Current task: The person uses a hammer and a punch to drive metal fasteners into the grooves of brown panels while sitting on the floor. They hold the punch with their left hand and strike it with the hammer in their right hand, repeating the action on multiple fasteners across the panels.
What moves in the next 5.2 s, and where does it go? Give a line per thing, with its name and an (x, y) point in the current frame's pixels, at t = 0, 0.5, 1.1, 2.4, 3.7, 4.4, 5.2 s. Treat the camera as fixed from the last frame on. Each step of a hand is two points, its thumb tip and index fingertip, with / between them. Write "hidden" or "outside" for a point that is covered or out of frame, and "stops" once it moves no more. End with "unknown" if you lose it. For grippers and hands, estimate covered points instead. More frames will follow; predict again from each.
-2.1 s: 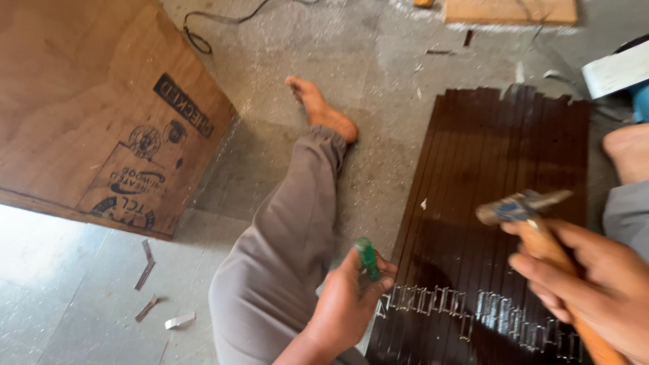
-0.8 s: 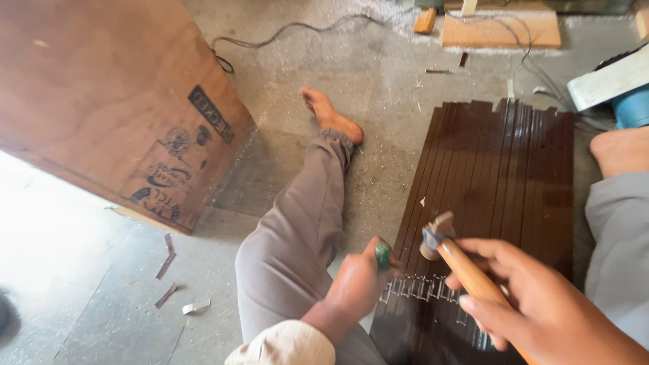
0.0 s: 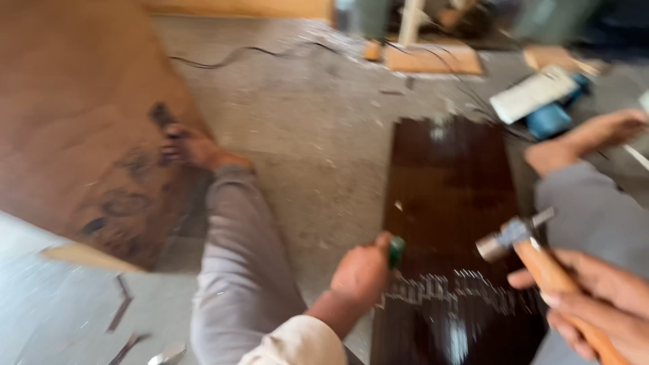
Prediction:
wooden-handled hammer: (548, 274) (475, 263) (441, 280) (454, 287) (437, 290) (536, 306) (456, 291)
green-handled punch: (394, 253) (405, 263) (388, 276) (387, 277) (386, 287) (391, 283) (377, 278)
left hand: (389, 270)/(383, 250) (404, 281)/(399, 255) (393, 284)/(389, 267) (391, 289)/(386, 276) (388, 291)/(387, 277) (384, 290)/(388, 273) (369, 285)/(373, 270)
right hand: (547, 293)/(527, 263) (489, 294)/(474, 237) (470, 324)/(448, 274) (476, 317)/(467, 278) (465, 329)/(446, 285) (469, 324)/(455, 296) (479, 322)/(468, 278)

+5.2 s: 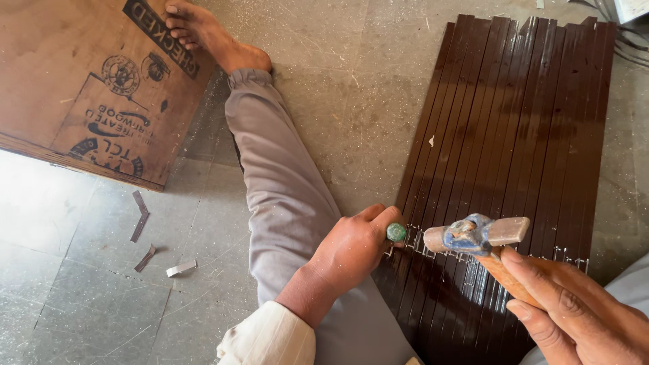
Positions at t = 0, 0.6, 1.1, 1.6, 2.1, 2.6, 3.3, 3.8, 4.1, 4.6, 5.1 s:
wooden-handled hammer: (493, 263) (487, 271) (473, 264) (531, 263) (562, 314) (515, 269) (478, 249) (452, 227) (480, 233) (477, 246) (476, 243)
green-handled punch: (396, 233) (404, 237) (412, 240) (415, 242) (415, 244) (368, 229) (387, 219) (390, 218) (391, 218) (394, 244) (382, 240)
left hand: (387, 240)/(392, 225) (396, 246)/(417, 228) (394, 243)/(413, 225) (392, 244)/(411, 229) (393, 248)/(412, 231) (376, 233)/(385, 223) (389, 225)/(392, 218) (393, 228)/(398, 207) (394, 228)/(397, 214) (386, 243)/(401, 226) (387, 246)/(386, 232)
right hand: (517, 299)/(512, 251) (519, 320)/(504, 287) (497, 309)/(484, 270) (512, 303)/(519, 260) (520, 313)/(520, 276) (526, 306)/(540, 263) (499, 293)/(493, 245) (472, 274)/(450, 229) (471, 268)/(451, 220) (492, 286)/(489, 237) (499, 287)/(494, 231)

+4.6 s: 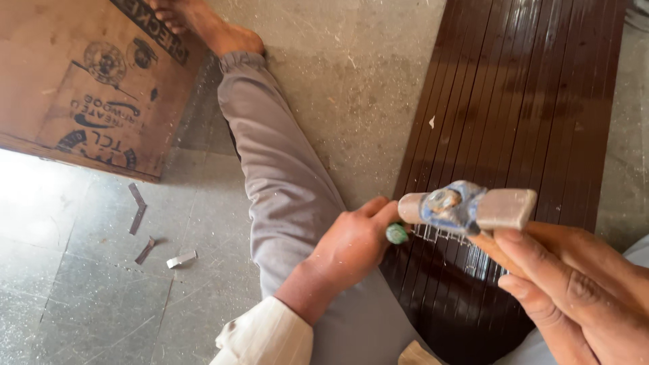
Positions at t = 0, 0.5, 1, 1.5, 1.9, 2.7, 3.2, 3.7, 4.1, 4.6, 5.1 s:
wooden-handled hammer: (483, 238) (481, 235) (476, 236) (415, 242) (421, 250) (551, 214) (523, 216) (457, 195) (511, 217) (528, 234) (477, 223)
green-handled punch: (396, 234) (382, 231) (384, 232) hidden hidden (401, 202) (404, 206) (416, 206) (413, 199) (412, 205) (414, 212)
left hand: (387, 233)/(402, 215) (388, 236)/(386, 223) (386, 237)/(388, 223) (382, 241)/(390, 220) (384, 246)/(399, 224) (402, 208)/(407, 196) (405, 213)/(406, 202) (398, 215)/(412, 190) (415, 209)/(414, 188) (416, 214)/(413, 193) (403, 218)/(417, 196)
right hand: (499, 280)/(495, 230) (507, 280)/(501, 222) (503, 282)/(496, 225) (475, 289)/(436, 242) (490, 302)/(452, 257) (558, 261)/(574, 189) (540, 267)/(551, 200) (497, 251)/(476, 194) (549, 254)/(537, 216) (519, 275)/(522, 221) (506, 276)/(495, 228)

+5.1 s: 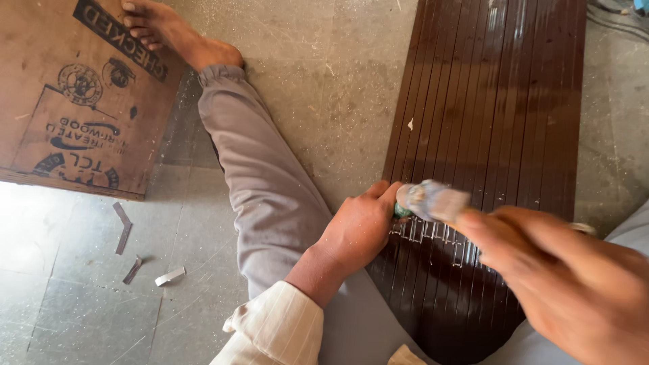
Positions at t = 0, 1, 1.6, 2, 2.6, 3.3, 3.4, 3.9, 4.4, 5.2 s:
wooden-handled hammer: (461, 217) (504, 217) (477, 219) (400, 200) (411, 215) (500, 213) (498, 215) (483, 241) (519, 253) (471, 232)
green-handled punch: (401, 211) (388, 213) (377, 201) hidden hidden (399, 222) (398, 222) (425, 227) (424, 217) (417, 229)
left hand: (391, 217)/(402, 194) (392, 221)/(389, 208) (387, 211)/(382, 194) (373, 214)/(384, 188) (375, 223)/(388, 204) (391, 230)/(396, 212) (392, 228)/(397, 213) (402, 227)/(424, 202) (396, 224)/(417, 206) (387, 234)/(407, 216)
right hand: (493, 268)/(478, 221) (520, 266)/(523, 205) (502, 263)/(497, 212) (446, 254)/(411, 204) (472, 260)/(431, 214) (521, 259)/(517, 194) (518, 260)/(515, 195) (508, 287)/(504, 248) (520, 290)/(526, 247) (501, 288)/(487, 241)

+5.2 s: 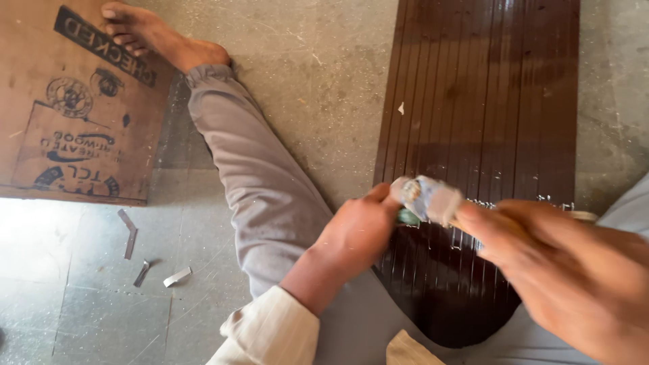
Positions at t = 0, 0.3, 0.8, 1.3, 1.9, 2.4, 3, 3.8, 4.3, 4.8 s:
wooden-handled hammer: (456, 215) (476, 243) (552, 203) (507, 214) (482, 218) (366, 202) (389, 209) (503, 202) (521, 230) (472, 200)
green-handled punch: (407, 216) (394, 208) (370, 192) (363, 191) (362, 202) hidden hidden (375, 199) (399, 199) (403, 194)
left hand: (377, 224)/(395, 204) (383, 216)/(398, 197) (384, 202)/(383, 194) (369, 205)/(371, 189) (376, 221)/(376, 209) (375, 219)/(380, 199) (388, 224)/(386, 209) (391, 215)/(389, 203) (409, 215)/(410, 191) (407, 212)/(414, 183)
right hand: (492, 269)/(472, 223) (501, 269)/(483, 222) (555, 252)/(575, 189) (522, 258)/(531, 191) (500, 259)/(507, 193) (438, 247)/(372, 195) (444, 247)/(373, 207) (524, 244)/(517, 174) (511, 253)/(496, 205) (517, 249)/(502, 200)

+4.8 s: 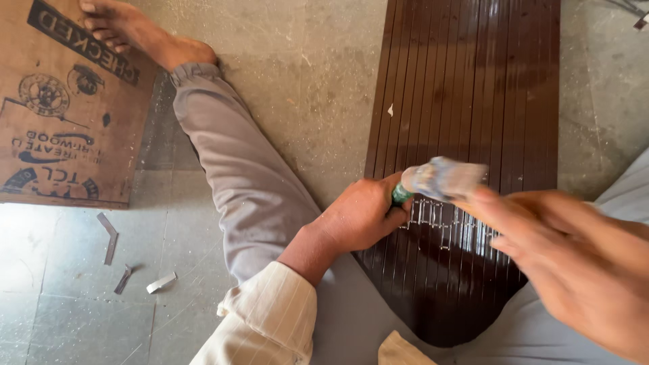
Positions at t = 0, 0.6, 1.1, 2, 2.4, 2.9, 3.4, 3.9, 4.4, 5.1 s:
wooden-handled hammer: (469, 201) (460, 221) (504, 230) (443, 217) (511, 206) (531, 201) (522, 209) (522, 208) (516, 222) (520, 233)
green-handled punch: (401, 194) (396, 204) (395, 198) (386, 201) (402, 232) (369, 191) (376, 194) (385, 193) (403, 195) (400, 188)
left hand: (404, 212)/(411, 183) (409, 220)/(412, 197) (404, 215)/(409, 186) (402, 219)/(403, 198) (391, 240)/(401, 219) (386, 204)/(389, 190) (388, 209)/(386, 203) (395, 209)/(394, 200) (404, 211)/(410, 203) (410, 206)/(418, 187)
right hand: (513, 249)/(500, 202) (495, 265)/(475, 224) (519, 259)/(508, 216) (490, 271)/(472, 211) (533, 258)/(536, 195) (545, 249)/(556, 185) (532, 250)/(538, 184) (533, 247)/(541, 184) (524, 258)/(537, 200) (503, 259)/(508, 223)

